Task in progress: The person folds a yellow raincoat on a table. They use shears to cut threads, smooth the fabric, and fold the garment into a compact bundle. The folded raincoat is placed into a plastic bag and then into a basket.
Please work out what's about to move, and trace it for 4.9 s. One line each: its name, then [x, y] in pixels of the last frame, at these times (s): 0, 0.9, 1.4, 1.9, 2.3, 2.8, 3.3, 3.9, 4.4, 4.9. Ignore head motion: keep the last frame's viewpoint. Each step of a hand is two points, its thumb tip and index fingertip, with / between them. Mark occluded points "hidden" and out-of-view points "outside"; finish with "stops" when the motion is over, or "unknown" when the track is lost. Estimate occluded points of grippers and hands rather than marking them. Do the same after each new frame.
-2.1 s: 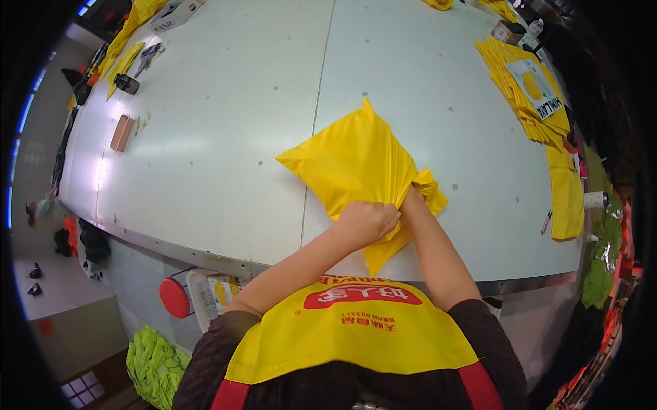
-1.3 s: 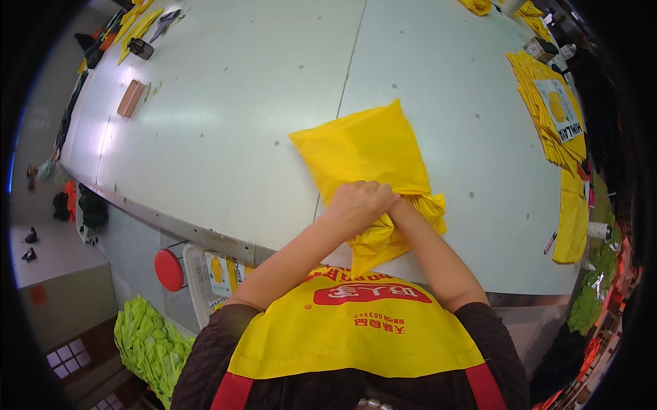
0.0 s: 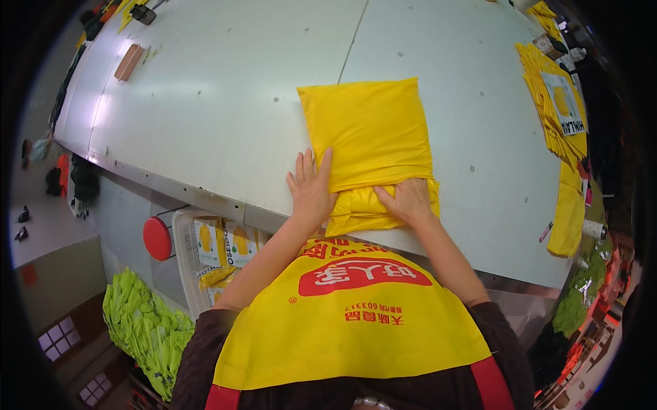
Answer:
yellow plastic bag with folded raincoat: [370, 152] [373, 159] [376, 157] [372, 160] [367, 161] [370, 164] [368, 163] [369, 166] [368, 170] [365, 172]
left hand: [331, 191]/[326, 152] [338, 212]/[337, 202] [345, 201]/[341, 193] [331, 218]/[327, 214] [325, 215]/[309, 204] [349, 220]/[332, 207] [412, 236]/[411, 229] [411, 233]/[411, 225] [334, 212]/[317, 201] [334, 204]/[320, 194]
right hand: [379, 189]/[384, 173] [364, 207]/[354, 185] [379, 188]/[360, 154] [377, 202]/[348, 195] [368, 209]/[346, 200] [365, 212]/[348, 203] [354, 195]/[339, 170] [405, 203]/[414, 163] [417, 205]/[421, 175] [396, 210]/[399, 205]

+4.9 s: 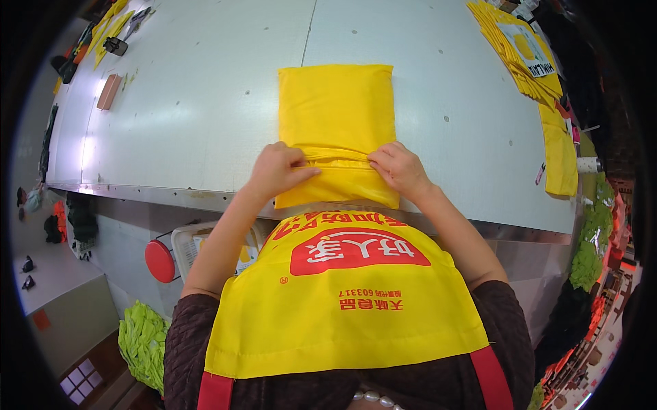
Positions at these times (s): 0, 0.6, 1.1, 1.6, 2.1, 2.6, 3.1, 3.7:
yellow plastic bag with folded raincoat: [337, 135] [337, 131] [338, 133] [332, 132] [336, 139] [356, 140] [349, 163] [314, 181]
left hand: [313, 172]/[298, 166] [347, 167]/[341, 161] [348, 166]/[340, 162] [335, 164]/[331, 151] [276, 160]/[291, 162] [309, 164]/[307, 160] [299, 202]/[303, 200] [271, 216]/[280, 212]
right hand: [375, 166]/[376, 161] [382, 164]/[383, 150] [400, 168]/[406, 173] [354, 158]/[365, 164] [277, 175]/[280, 173] [405, 129]/[395, 119] [339, 167]/[323, 151] [375, 151]/[377, 147]

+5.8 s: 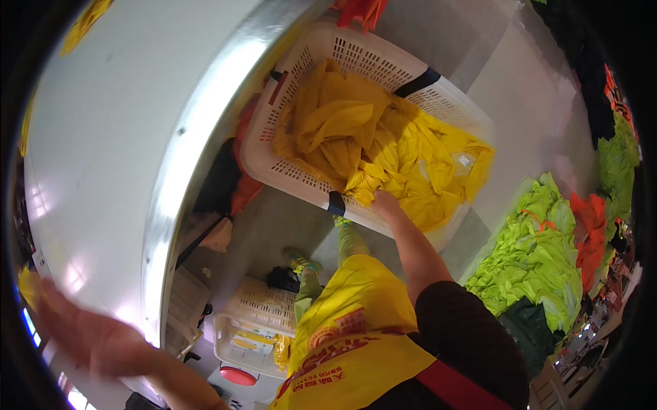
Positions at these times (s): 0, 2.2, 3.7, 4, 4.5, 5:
yellow raincoat with mesh lining: [406, 169] hidden outside outside outside [88, 273]

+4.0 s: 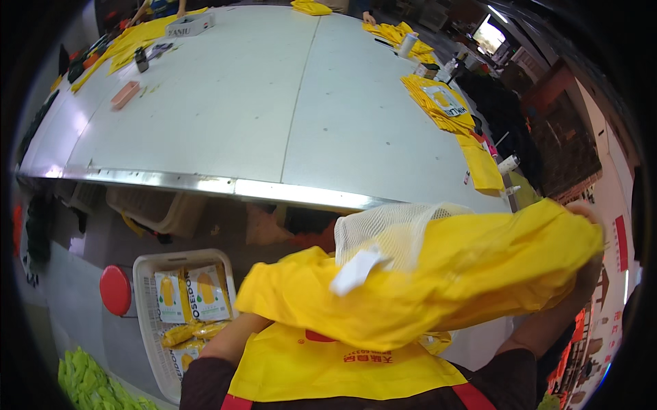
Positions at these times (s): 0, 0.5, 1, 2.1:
yellow raincoat with mesh lining: [421, 275] [372, 228] [343, 141] [362, 137]
left hand: [272, 277]/[276, 278] [139, 175]/[140, 174] [253, 42]/[247, 40] [298, 97]/[299, 93]
right hand: [574, 228]/[569, 215] [517, 211]/[512, 204] [430, 118]/[438, 112] [517, 141]/[516, 129]

